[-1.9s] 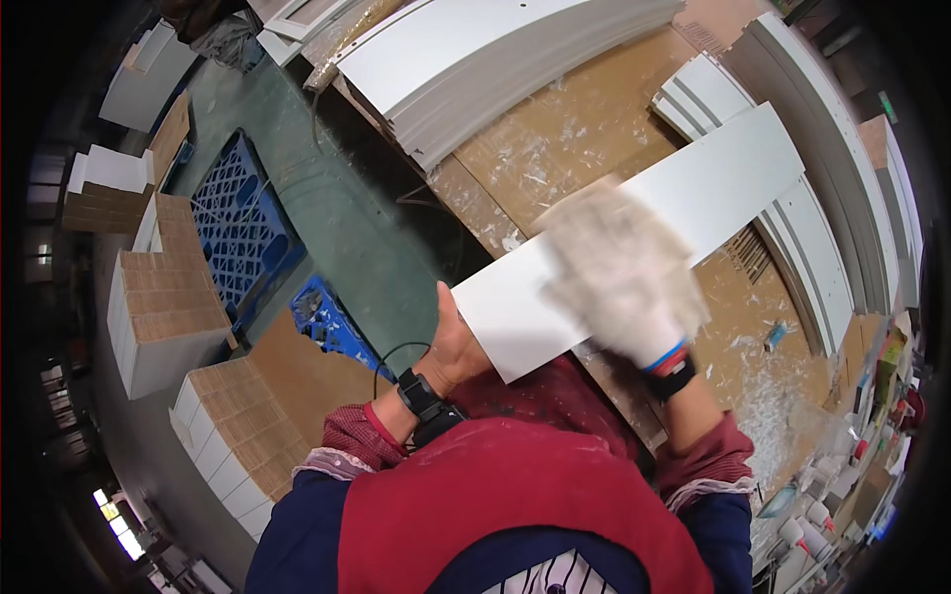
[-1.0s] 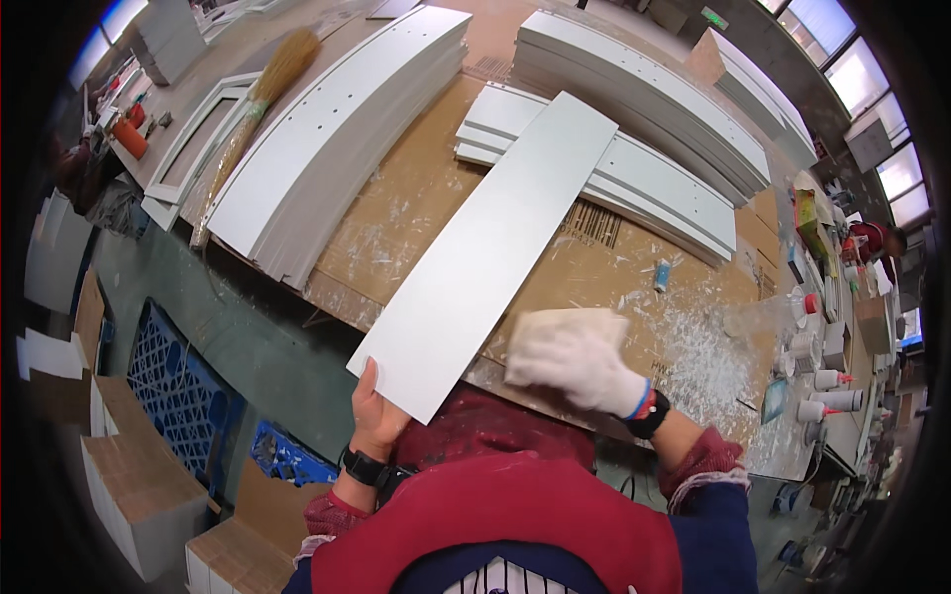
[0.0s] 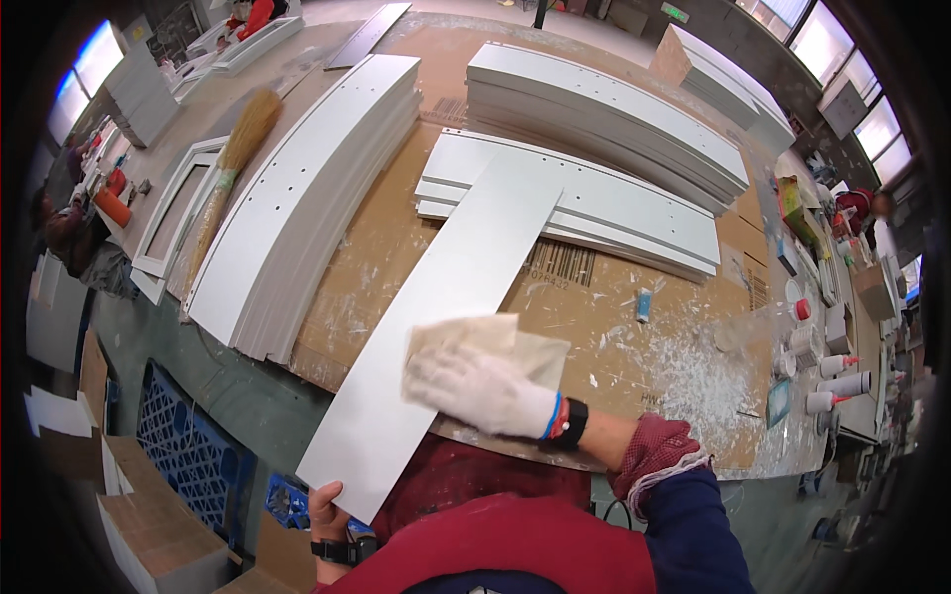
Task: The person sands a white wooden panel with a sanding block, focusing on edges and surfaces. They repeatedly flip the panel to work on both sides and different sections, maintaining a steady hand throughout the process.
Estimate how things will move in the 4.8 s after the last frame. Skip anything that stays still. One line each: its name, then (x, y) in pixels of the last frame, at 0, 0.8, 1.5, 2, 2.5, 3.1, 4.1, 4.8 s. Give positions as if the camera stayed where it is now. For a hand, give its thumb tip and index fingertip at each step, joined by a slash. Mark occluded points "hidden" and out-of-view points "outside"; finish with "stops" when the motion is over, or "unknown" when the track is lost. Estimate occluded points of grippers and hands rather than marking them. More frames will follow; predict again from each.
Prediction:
white wooden panel with drilled holes: (443, 304) (455, 293) (425, 324) (472, 329) (472, 327) (487, 314) (484, 318) (463, 323)
beige wiping cloth: (483, 349) (416, 323) (700, 247) (676, 423) (676, 423) (663, 360) (588, 228) (510, 279)
left hand: (338, 485)/(337, 448) (342, 496)/(342, 464) (327, 498)/(322, 461) (382, 480)/(389, 456) (328, 463)/(350, 426) (394, 444)/(404, 422) (375, 445)/(391, 431) (357, 433)/(395, 413)
right hand: (455, 403)/(414, 381) (415, 392)/(378, 384) (743, 191)/(741, 172) (610, 316)/(581, 307) (518, 327)/(499, 318) (670, 348)/(681, 324) (617, 217)/(604, 177) (543, 251)/(521, 226)

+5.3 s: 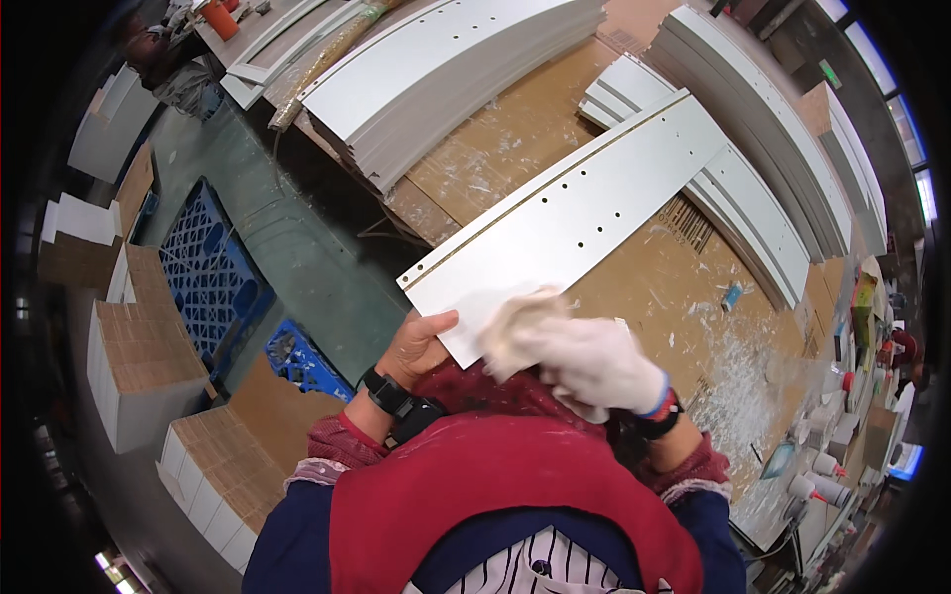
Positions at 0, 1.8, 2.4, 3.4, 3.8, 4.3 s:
white wooden panel with drilled holes: (572, 215) (438, 37) stops
white wooden panel with drilled holes: (739, 181) (715, 155) (676, 206) (639, 245) (601, 250) (620, 244)
beige wiping cloth: (528, 330) (692, 413) (692, 413) (493, 265) (735, 245) (515, 257)
left hand: (452, 312)/(474, 282) (607, 90)/(583, 72) (452, 182)/(459, 179) (430, 264)/(453, 258) (433, 270)/(456, 266) (407, 264)/(479, 256)
right hand: (566, 372)/(526, 345) (792, 275)/(799, 288) (762, 264)/(781, 246) (549, 288)/(543, 248) (738, 224)/(751, 208) (545, 281)/(533, 235)

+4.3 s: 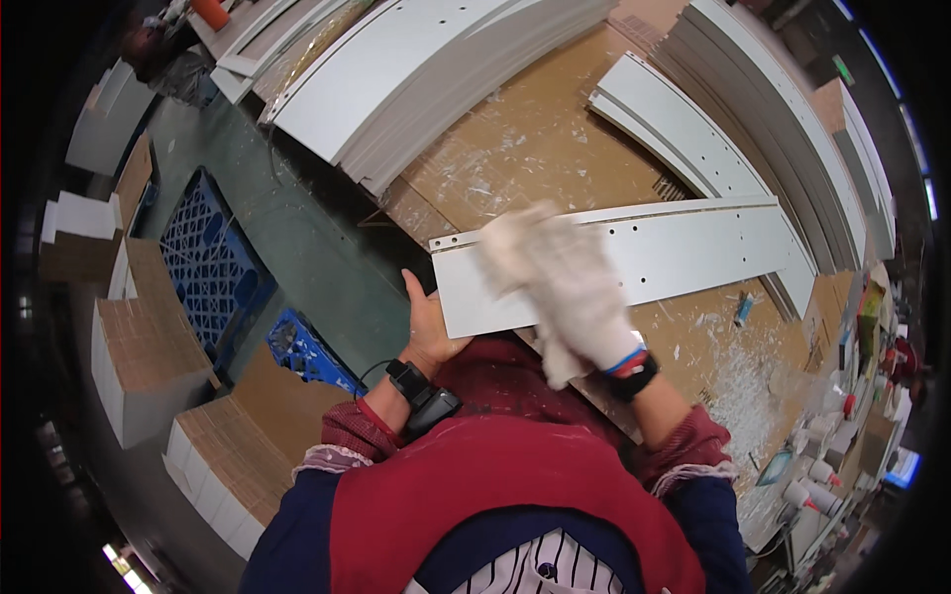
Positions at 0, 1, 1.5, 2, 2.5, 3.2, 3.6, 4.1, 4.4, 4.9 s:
white wooden panel with drilled holes: (632, 257) (663, 264) (643, 247) (633, 250) (668, 229) (617, 247) (634, 247) (621, 242) (613, 240) (604, 218)
beige wiping cloth: (520, 260) (575, 247) (550, 229) (418, 294) (566, 211) (596, 205) (494, 299) (768, 248) (803, 310) (774, 366)
left hand: (406, 266)/(482, 259) (532, 290)/(545, 268) (476, 296)/(487, 272) (521, 320)/(525, 276) (533, 316)/(533, 268) (510, 297)/(534, 270) (477, 278)/(520, 281) (458, 277)/(494, 277) (435, 280)/(470, 279) (435, 274)/(462, 273)
right hand: (550, 289)/(539, 242) (587, 252)/(583, 214) (571, 261)/(559, 225) (477, 305)/(440, 276) (641, 226)/(637, 199) (657, 175)/(639, 127) (514, 357)/(484, 336) (760, 257)/(753, 216) (809, 295)/(817, 272) (727, 321)/(742, 327)

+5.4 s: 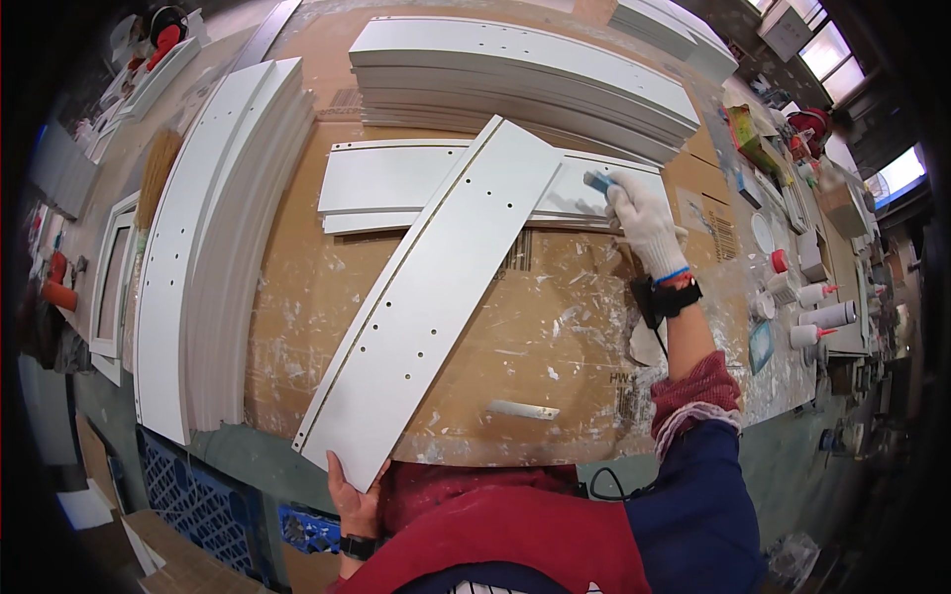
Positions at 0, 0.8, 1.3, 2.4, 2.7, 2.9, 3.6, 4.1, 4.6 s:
white wooden panel with drilled holes: (416, 297) (420, 300) (437, 320) (422, 345) (434, 332) (437, 317) (443, 327) (374, 329) (382, 326)
small blue sanding block: (599, 183) (584, 144) (487, 361) (429, 491) (464, 450) (434, 435) (439, 454) (469, 426) (535, 349)
left hand: (324, 451)/(345, 434) (326, 456)/(350, 437) (353, 453)/(377, 430) (351, 425)/(384, 396) (367, 434)/(389, 407) (376, 452)/(388, 424) (382, 460)/(386, 433) (347, 489)/(349, 455) (345, 484)/(350, 457)
right hand: (613, 195)/(609, 189) (596, 141)/(594, 134) (504, 350)/(503, 344) (445, 474)/(445, 464) (486, 422)/(473, 420) (453, 413)/(439, 415) (457, 429)/(442, 429) (495, 403)/(470, 393) (563, 330)/(561, 304)

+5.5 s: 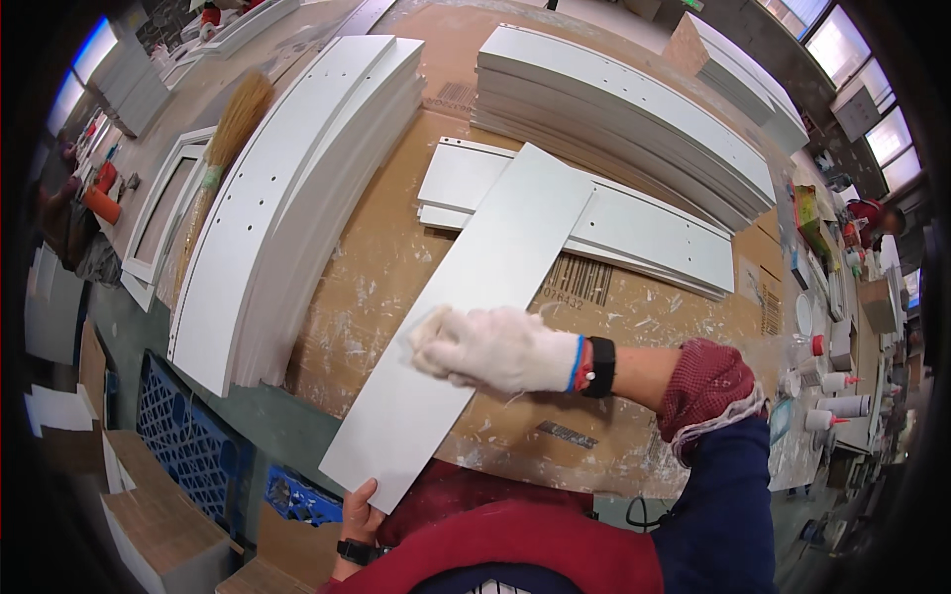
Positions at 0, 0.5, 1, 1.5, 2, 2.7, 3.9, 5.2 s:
white wooden panel with drilled holes: (468, 297) (461, 325) (470, 325) (468, 325) (462, 325) (448, 318) (440, 348) (436, 343)
beige wiping cloth: (431, 339) (564, 198) (572, 203) (589, 228) (551, 223) (454, 351) (356, 468) (645, 353)
small blue sanding block: (561, 347) (535, 323) stops
left hand: (374, 482)/(374, 453) (369, 497)/(370, 469) (374, 496)/(373, 470) (374, 501)/(375, 478) (370, 498)/(369, 471) (385, 482)/(385, 458) (357, 459)/(376, 428) (356, 443)/(385, 414)
right hand: (453, 368)/(454, 358) (557, 188)/(555, 177) (553, 157)/(559, 155) (571, 170)/(579, 162) (552, 231)/(550, 216) (465, 369)/(453, 351) (360, 471)/(344, 468) (636, 393)/(637, 359)

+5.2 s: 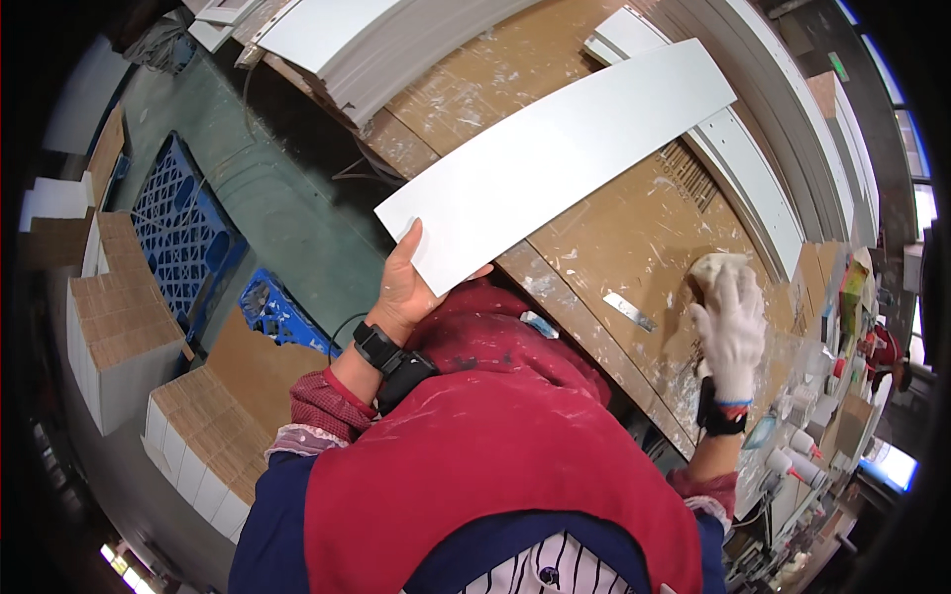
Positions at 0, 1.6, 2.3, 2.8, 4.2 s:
white wooden panel with drilled holes: (557, 153) (542, 145) (537, 166) stops
small blue sanding block: (539, 325) (666, 207) (725, 120) (731, 120) (655, 158)
left hand: (416, 219)/(455, 208) (374, 241)/(406, 232) (343, 271)/(373, 263) (343, 269)/(372, 262) (343, 264)/(373, 255)
right hand: (709, 302)/(727, 267) (670, 208)/(677, 179) (730, 120)/(737, 106) (732, 127)/(740, 111) (666, 160)/(668, 138)

